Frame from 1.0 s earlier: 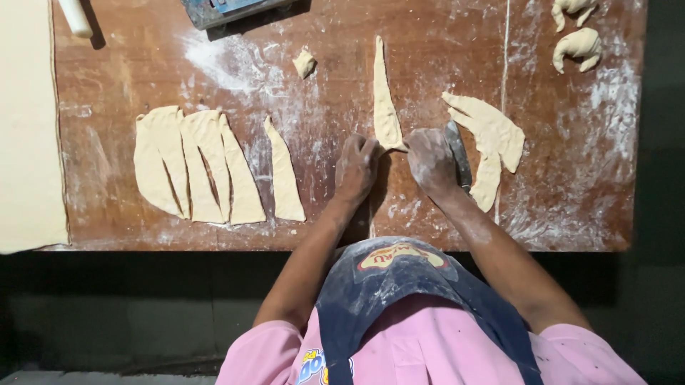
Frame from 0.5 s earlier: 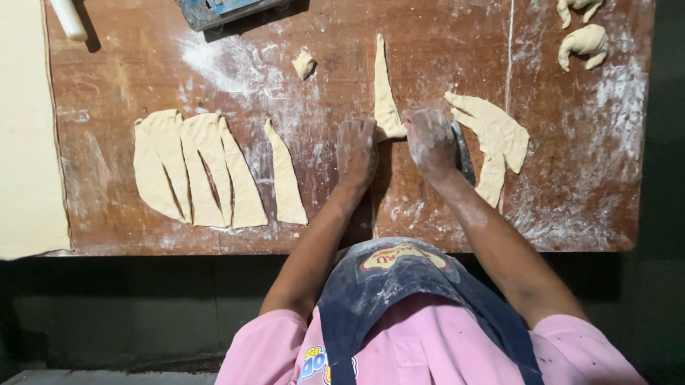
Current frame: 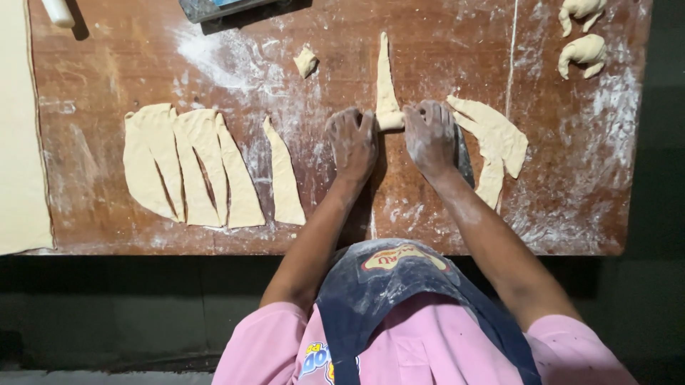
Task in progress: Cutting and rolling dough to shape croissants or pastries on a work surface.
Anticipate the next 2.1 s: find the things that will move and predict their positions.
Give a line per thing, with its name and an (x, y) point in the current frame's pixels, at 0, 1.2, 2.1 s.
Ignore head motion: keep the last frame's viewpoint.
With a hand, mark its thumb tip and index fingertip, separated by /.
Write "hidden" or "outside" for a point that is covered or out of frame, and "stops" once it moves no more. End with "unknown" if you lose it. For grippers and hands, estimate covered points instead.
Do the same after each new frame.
long triangular piece of dough: (389, 110) (390, 128) (388, 101)
left hand: (361, 126)/(369, 117) (393, 158)/(372, 126) (399, 130)/(363, 82)
right hand: (405, 122)/(406, 107) (402, 158)/(408, 125) (403, 128)/(417, 87)

